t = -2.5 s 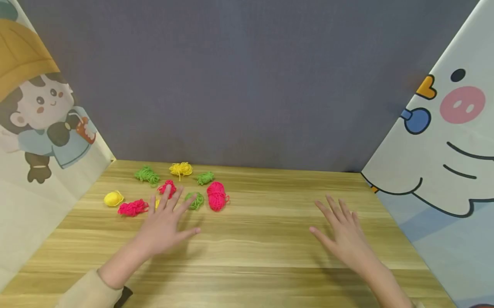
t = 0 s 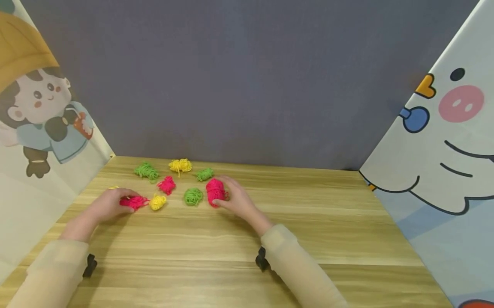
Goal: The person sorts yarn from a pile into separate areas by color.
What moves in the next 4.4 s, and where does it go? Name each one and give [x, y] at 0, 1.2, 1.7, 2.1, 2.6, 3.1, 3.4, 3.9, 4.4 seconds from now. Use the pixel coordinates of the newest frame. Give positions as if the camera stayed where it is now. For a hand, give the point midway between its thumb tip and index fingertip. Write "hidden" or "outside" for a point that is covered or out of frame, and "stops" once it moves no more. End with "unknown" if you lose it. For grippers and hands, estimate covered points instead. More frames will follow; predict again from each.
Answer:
large pink yarn bundle: [215, 192] [215, 194] [216, 195] [220, 200] [226, 202] [237, 197] [248, 193] [269, 182] [284, 177]
right hand: [215, 190] [213, 197] [217, 199] [221, 203] [229, 203] [240, 197] [251, 192] [272, 182] [289, 176]

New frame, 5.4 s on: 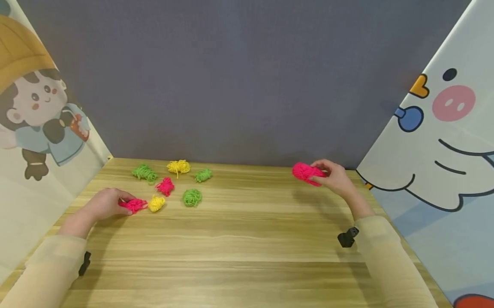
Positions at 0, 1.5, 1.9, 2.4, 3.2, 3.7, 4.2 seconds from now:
large pink yarn bundle: [307, 174] [306, 187] stops
medium pink yarn bundle: [134, 205] [134, 205] [134, 205] [136, 205] [143, 194] [149, 185] [164, 180]
left hand: [133, 209] [133, 208] [134, 208] [136, 208] [144, 196] [150, 188] [167, 181]
right hand: [313, 173] [312, 186] [315, 184] [317, 188] stops

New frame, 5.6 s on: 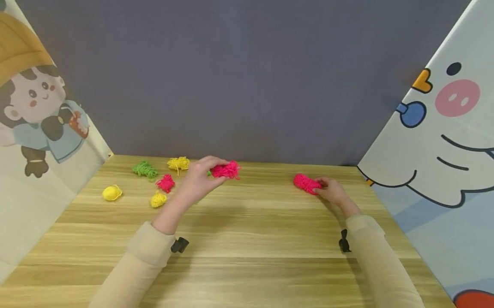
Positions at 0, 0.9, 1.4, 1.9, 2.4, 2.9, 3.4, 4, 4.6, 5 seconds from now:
medium pink yarn bundle: [225, 171] [264, 178] [276, 180] [286, 183] [294, 185] [296, 187] [299, 192] [301, 195] stops
left hand: [230, 172] [268, 180] [280, 182] [288, 184] [296, 187] [295, 187] [300, 193] [302, 195] [301, 193] [298, 189]

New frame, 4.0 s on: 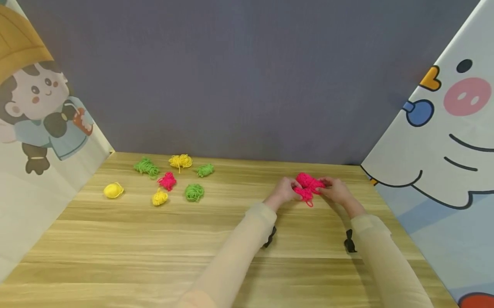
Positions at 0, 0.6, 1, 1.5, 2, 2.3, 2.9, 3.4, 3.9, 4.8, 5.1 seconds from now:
left hand: [305, 195] [303, 193] [301, 189] [298, 184] [296, 179] [289, 177] [271, 174] [256, 176] [231, 171] [188, 168] [179, 167]
right hand: [321, 185] [321, 185] [321, 184] [320, 179] [312, 180] [311, 183] [307, 190] [304, 195] [306, 197] [310, 204] [310, 204]

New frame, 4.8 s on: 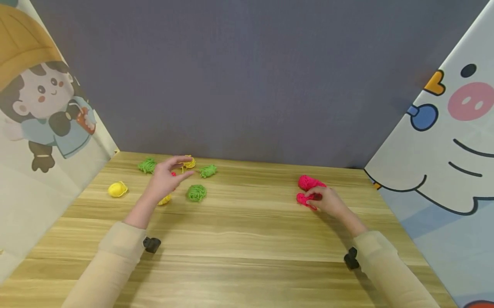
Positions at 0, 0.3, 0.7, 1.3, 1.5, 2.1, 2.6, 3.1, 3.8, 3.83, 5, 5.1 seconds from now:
small pink yarn bundle: [174, 175] [174, 175] [174, 175] [174, 175] [172, 181] [173, 180] [174, 180] [174, 180] [175, 175] [175, 175] [196, 165] [198, 164]
left hand: [192, 166] [183, 166] [176, 168] [172, 176] [173, 179] [175, 181] [176, 181] [174, 181] [175, 177] [175, 176] [196, 165] [198, 165]

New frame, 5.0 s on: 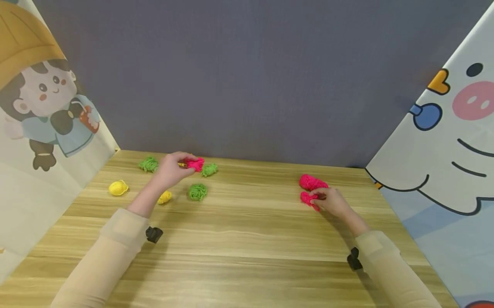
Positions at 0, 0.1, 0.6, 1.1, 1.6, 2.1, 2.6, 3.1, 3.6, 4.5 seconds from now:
small pink yarn bundle: [196, 164] [198, 163] [210, 163] [225, 163] [240, 164] [255, 167] [267, 171] [277, 174] [284, 177] [292, 186]
left hand: [197, 164] [199, 164] [211, 164] [226, 165] [240, 166] [255, 169] [268, 173] [278, 175] [285, 178] [295, 186]

